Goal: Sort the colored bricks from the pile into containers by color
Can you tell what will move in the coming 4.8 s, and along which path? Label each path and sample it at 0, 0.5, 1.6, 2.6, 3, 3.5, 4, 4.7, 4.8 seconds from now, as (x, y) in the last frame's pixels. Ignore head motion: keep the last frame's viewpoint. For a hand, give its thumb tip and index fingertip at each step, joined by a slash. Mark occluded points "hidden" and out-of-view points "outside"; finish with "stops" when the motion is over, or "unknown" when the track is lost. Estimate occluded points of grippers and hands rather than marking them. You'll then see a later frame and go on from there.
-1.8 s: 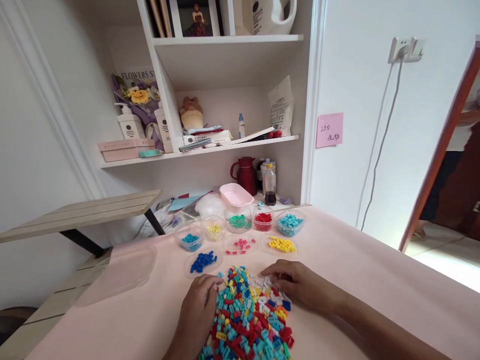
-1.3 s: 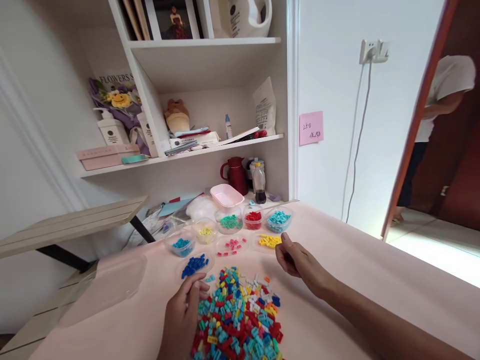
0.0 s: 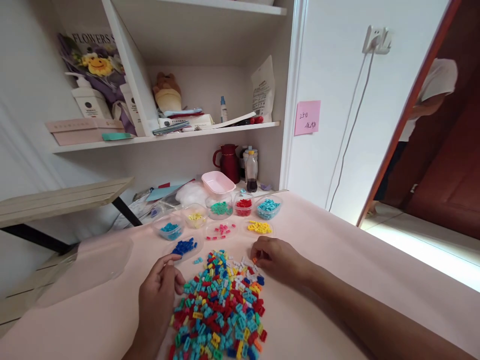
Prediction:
small red brick: (251, 270) (251, 270) (251, 272) (252, 258) (252, 252) (255, 252) (251, 262) hidden hidden
right hand: (263, 262)/(255, 263) (262, 263)/(252, 265) (257, 271)/(247, 269) (262, 279)/(255, 277) (255, 256)/(255, 252) (256, 252)/(258, 249) (256, 262)/(255, 262) (251, 207)/(249, 207) (255, 215)/(253, 218)

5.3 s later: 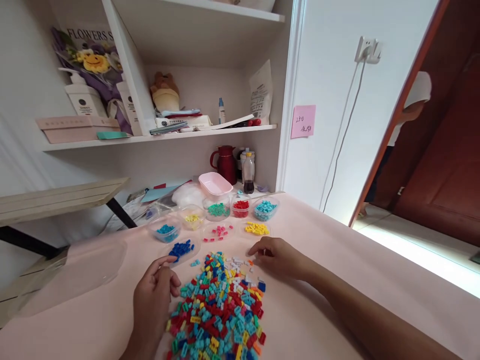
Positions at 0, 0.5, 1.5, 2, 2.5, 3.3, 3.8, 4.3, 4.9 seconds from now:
right hand: (260, 261)/(250, 258) (259, 266)/(251, 265) (259, 264)/(255, 264) (265, 270)/(257, 268) (265, 269)/(257, 267) (265, 271)/(259, 271) (267, 266)/(262, 267) (265, 268)/(252, 262) (262, 266)/(252, 261)

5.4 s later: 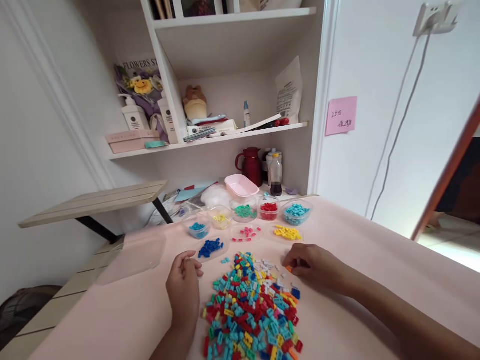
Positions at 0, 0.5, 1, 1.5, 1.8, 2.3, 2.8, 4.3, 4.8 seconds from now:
left hand: (193, 260)/(195, 254) (198, 262)/(202, 261) (196, 263)/(201, 260) (196, 263)/(201, 263) (197, 263)/(202, 262) (199, 262)/(204, 263) (200, 261)/(203, 262) (202, 264)/(207, 264) (202, 265)/(207, 262)
right hand: (299, 271)/(287, 270) (300, 271)/(287, 271) (299, 271)/(286, 271) (300, 273)/(285, 266) (300, 273)/(290, 271) (299, 273)/(290, 271) (296, 271)/(283, 263) (286, 266)/(271, 269) (288, 275)/(270, 280)

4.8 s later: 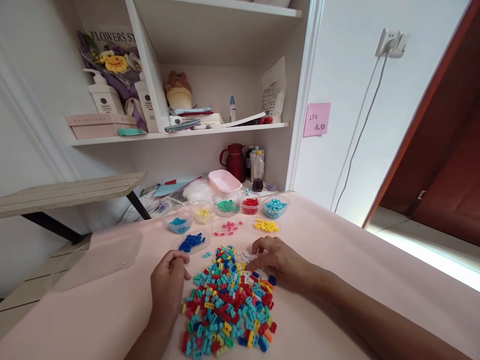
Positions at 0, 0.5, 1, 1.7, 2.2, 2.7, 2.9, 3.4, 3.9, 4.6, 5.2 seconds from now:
right hand: (265, 265)/(249, 271) (266, 253)/(257, 252) (254, 266)/(249, 267) (260, 249)/(258, 254) (277, 253)/(272, 255) (280, 256)/(271, 254) (281, 257)/(276, 258) (258, 196)/(254, 190) (268, 254)/(265, 257) (279, 273)/(267, 270) (278, 270)/(265, 269)

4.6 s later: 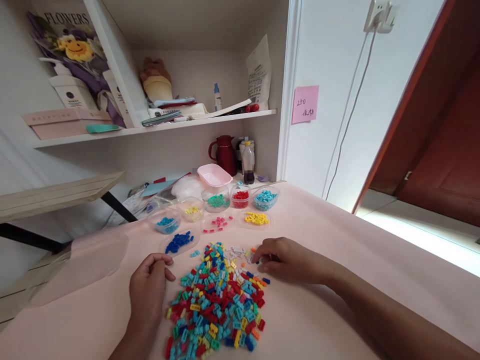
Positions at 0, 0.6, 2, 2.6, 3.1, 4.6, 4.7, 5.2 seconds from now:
right hand: (267, 268)/(255, 265) (265, 265)/(252, 264) (265, 271)/(250, 279) (264, 270)/(251, 278) (283, 290)/(279, 296) (270, 270)/(254, 273) (267, 273)/(248, 274) (267, 283)/(260, 288)

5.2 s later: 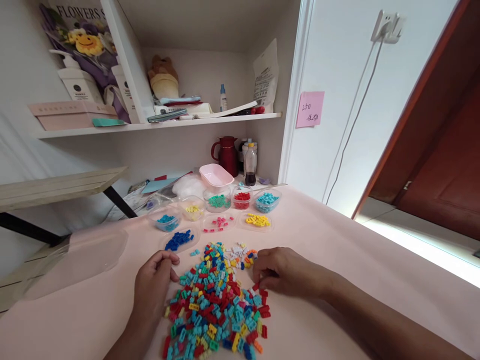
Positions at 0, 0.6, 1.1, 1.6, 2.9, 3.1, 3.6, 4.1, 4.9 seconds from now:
long red brick: (256, 287) (258, 264) (241, 194) hidden hidden hidden hidden hidden hidden
right hand: (268, 284)/(260, 289) (262, 271)/(260, 266) (242, 195)/(241, 194) (248, 215)/(247, 222) (267, 285)/(261, 286) (271, 301)/(259, 287) (267, 275)/(254, 271) (259, 283)/(251, 277) (268, 289)/(250, 281)

